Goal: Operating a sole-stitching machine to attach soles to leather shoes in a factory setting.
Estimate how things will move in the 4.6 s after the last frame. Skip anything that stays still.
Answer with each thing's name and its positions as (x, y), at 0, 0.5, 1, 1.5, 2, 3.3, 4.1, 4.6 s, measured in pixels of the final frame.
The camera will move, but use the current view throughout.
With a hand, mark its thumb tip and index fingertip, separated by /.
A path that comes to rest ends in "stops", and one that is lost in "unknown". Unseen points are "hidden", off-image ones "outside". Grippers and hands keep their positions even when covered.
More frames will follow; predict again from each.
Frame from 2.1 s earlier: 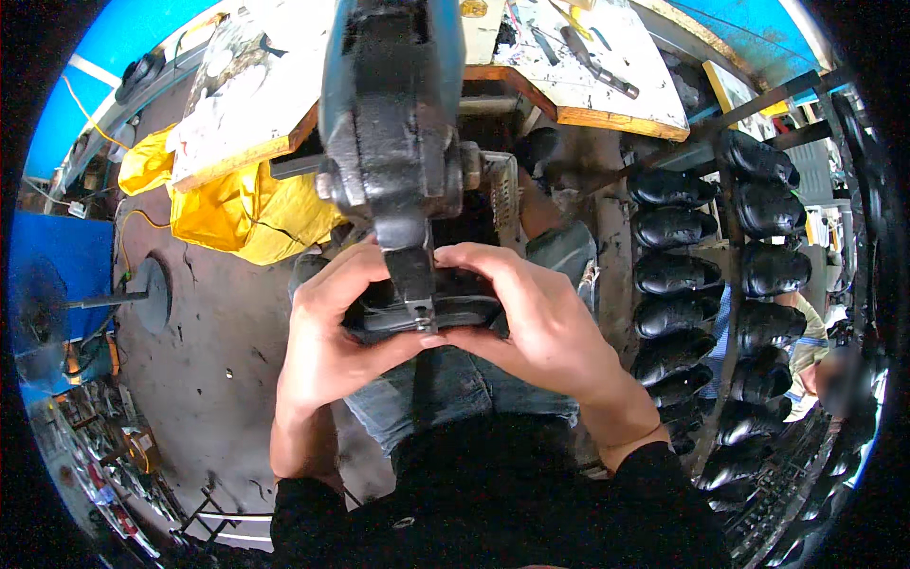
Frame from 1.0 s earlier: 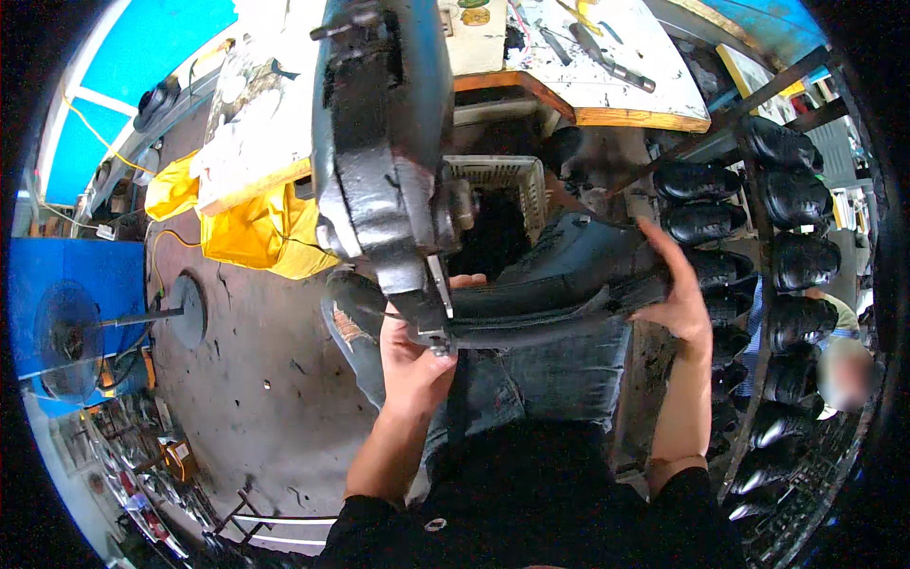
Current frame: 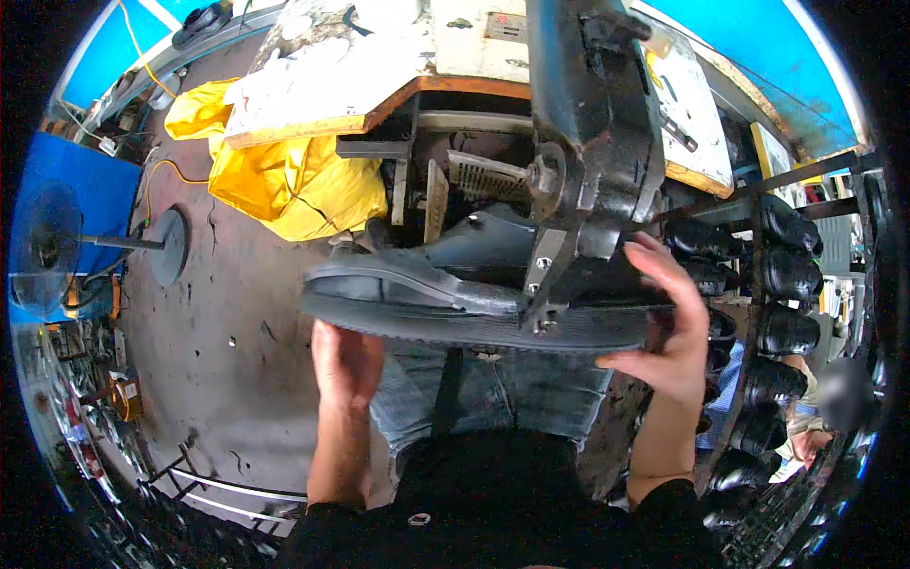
black leather shoe: (483, 289) (489, 294) (545, 299) (552, 297) (476, 292) (497, 303) (505, 299) (506, 299)
left hand: (316, 317)/(339, 279) (463, 347)/(411, 216) (421, 319)/(373, 234) (425, 315)/(380, 237) (363, 319)/(312, 244) (506, 370)/(450, 259) (506, 368)/(451, 273) (486, 357)/(439, 284)
right hand: (595, 368)/(628, 258) (528, 363)/(551, 272) (616, 388)/(673, 293) (620, 384)/(682, 292) (560, 376)/(618, 275) (528, 352)/(549, 285) (562, 365)/(564, 303) (584, 361)/(583, 302)

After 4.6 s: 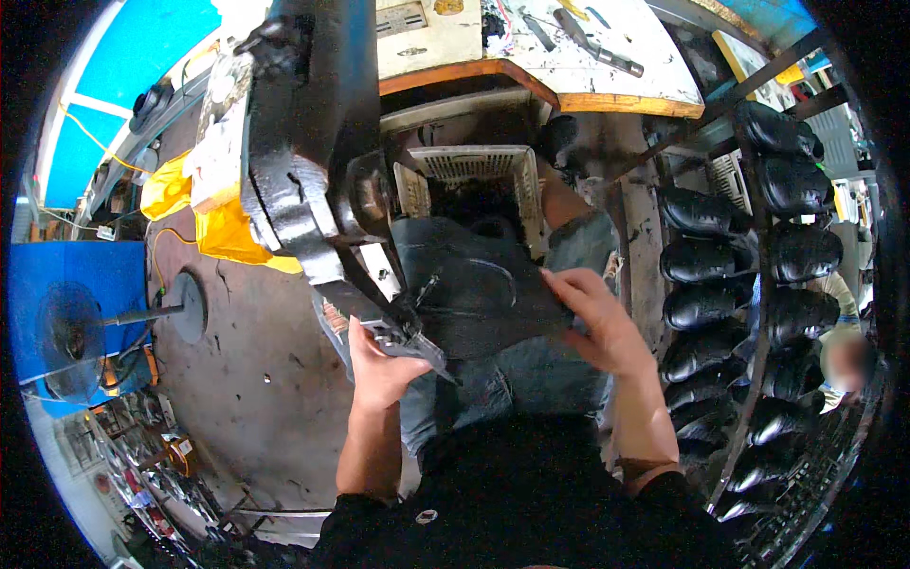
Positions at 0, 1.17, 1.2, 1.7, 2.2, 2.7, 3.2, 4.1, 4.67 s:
black leather shoe: (469, 289) (656, 429) (658, 445) (664, 477) (656, 483) hidden hidden hidden hidden
black leather shoe: hidden hidden hidden (660, 511) (657, 513) (690, 463) (549, 303) (493, 277) (391, 282)
left hand: (446, 355)/(387, 293) (561, 342)/(579, 308) (563, 343)/(583, 316) (531, 339)/(538, 317) (557, 335)/(564, 316) (566, 372)/(583, 331) (470, 374)/(423, 259) (371, 363)/(350, 254) (299, 352)/(275, 273)
right hand: (569, 335)/(546, 275) (653, 477)/(678, 462) (652, 488)/(673, 478) (653, 478)/(672, 484) (639, 525)/(655, 525) (668, 505)/(694, 497) (678, 326)/(683, 277) (659, 296)/(680, 204) (536, 318)/(562, 226)

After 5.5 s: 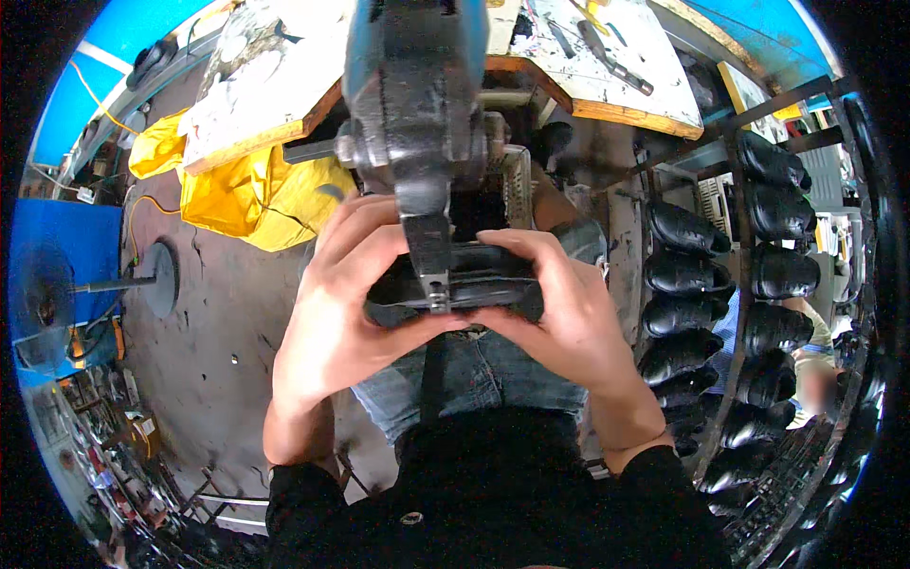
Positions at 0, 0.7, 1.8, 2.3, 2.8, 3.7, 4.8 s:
black leather shoe: (458, 282) (482, 281) (522, 262) (416, 269) (464, 272) (584, 269) hidden
left hand: (448, 317)/(437, 233) (438, 339)/(425, 258) (362, 307)/(375, 289) (395, 333)/(299, 237) (463, 350)/(422, 239) (480, 314)/(433, 242) (406, 327)/(400, 315)
right hand: (479, 311)/(498, 232) (505, 334)/(521, 249) (593, 331)/(643, 187) (482, 330)/(492, 213) (488, 330)/(529, 203) (659, 338)/(687, 279) (668, 303)/(675, 290)

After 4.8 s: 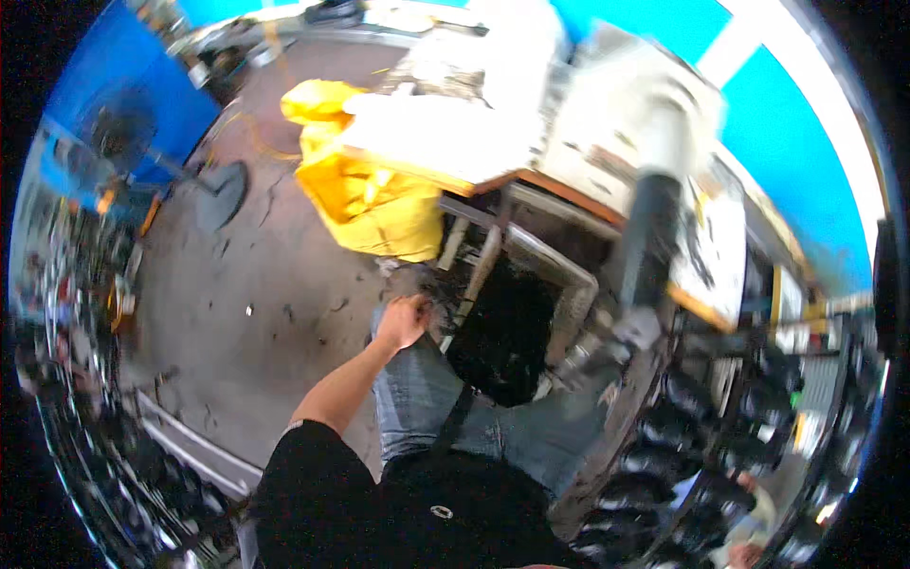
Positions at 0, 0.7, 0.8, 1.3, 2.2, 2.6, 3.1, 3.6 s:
left hand: (423, 315)/(426, 304) (237, 463)/(242, 462) (214, 473)/(217, 472) unknown
right hand: (621, 466)/(633, 461) (383, 234)/(387, 227) (358, 234)/(362, 227) (218, 256)/(221, 254) unknown

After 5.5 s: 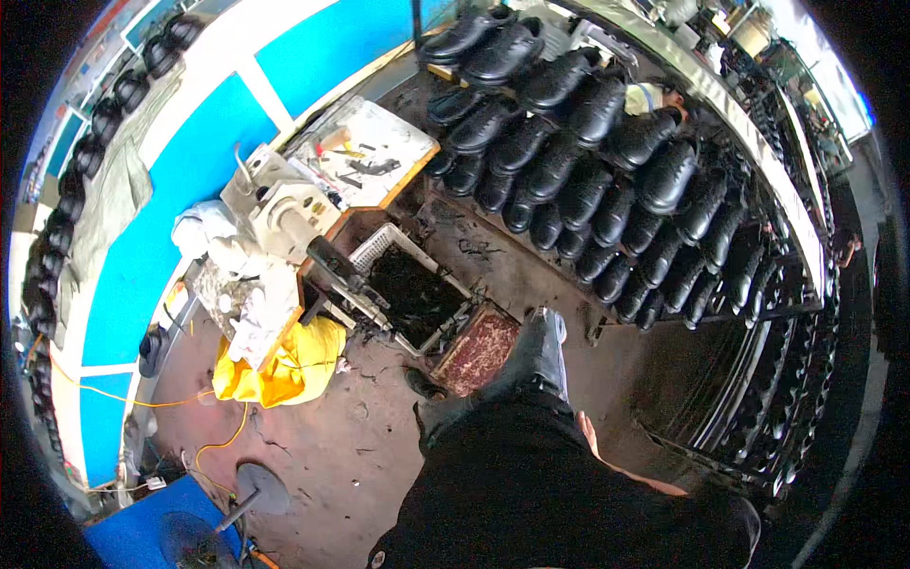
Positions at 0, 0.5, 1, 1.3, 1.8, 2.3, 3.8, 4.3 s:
black leather shoe: (462, 36) (462, 36) (449, 107) (441, 163) (431, 284) (432, 269) (386, 309) (396, 302)
left hand: (384, 511)/(385, 512) (403, 389)/(410, 394) (427, 355)/(431, 354) (428, 357)/(426, 351) (419, 316)/(375, 308) (425, 309)/(384, 296) (407, 321)/(362, 309) (400, 315)/(382, 307)
right hand: (570, 423)/(571, 417) (466, 144)/(464, 118) (460, 62)/(457, 50) (471, 202)/(473, 190) (475, 250)/(466, 241) (466, 223)/(460, 212) (409, 304)/(388, 283) (407, 310)/(384, 287)

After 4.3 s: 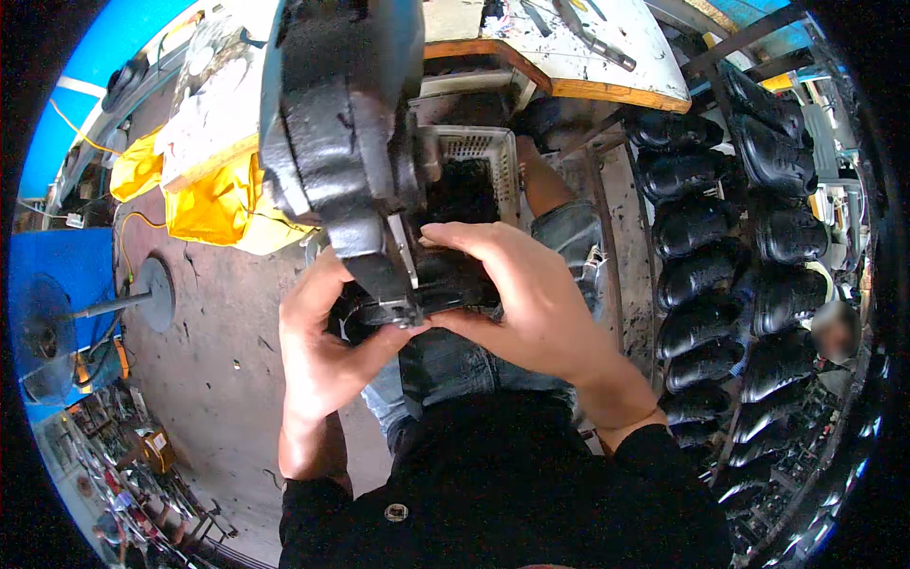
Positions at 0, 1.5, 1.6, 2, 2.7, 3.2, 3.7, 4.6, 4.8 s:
black leather shoe: (434, 284) (536, 233) (538, 232) (450, 264) (400, 283) (449, 277) (496, 269) (463, 269) (469, 273)
left hand: (418, 322)/(390, 274) (388, 314)/(384, 269) (388, 313)/(386, 270) (322, 318)/(323, 273) (416, 337)/(376, 227) (450, 346)/(387, 245) (474, 329)/(427, 250) (448, 335)/(401, 266) (448, 331)/(410, 272)
right hand: (442, 325)/(437, 232) (641, 292)/(677, 141) (638, 295)/(675, 140) (559, 328)/(592, 173) (461, 337)/(445, 202) (473, 329)/(490, 224) (577, 295)/(568, 241) (528, 310)/(519, 249) (562, 302)/(548, 242)

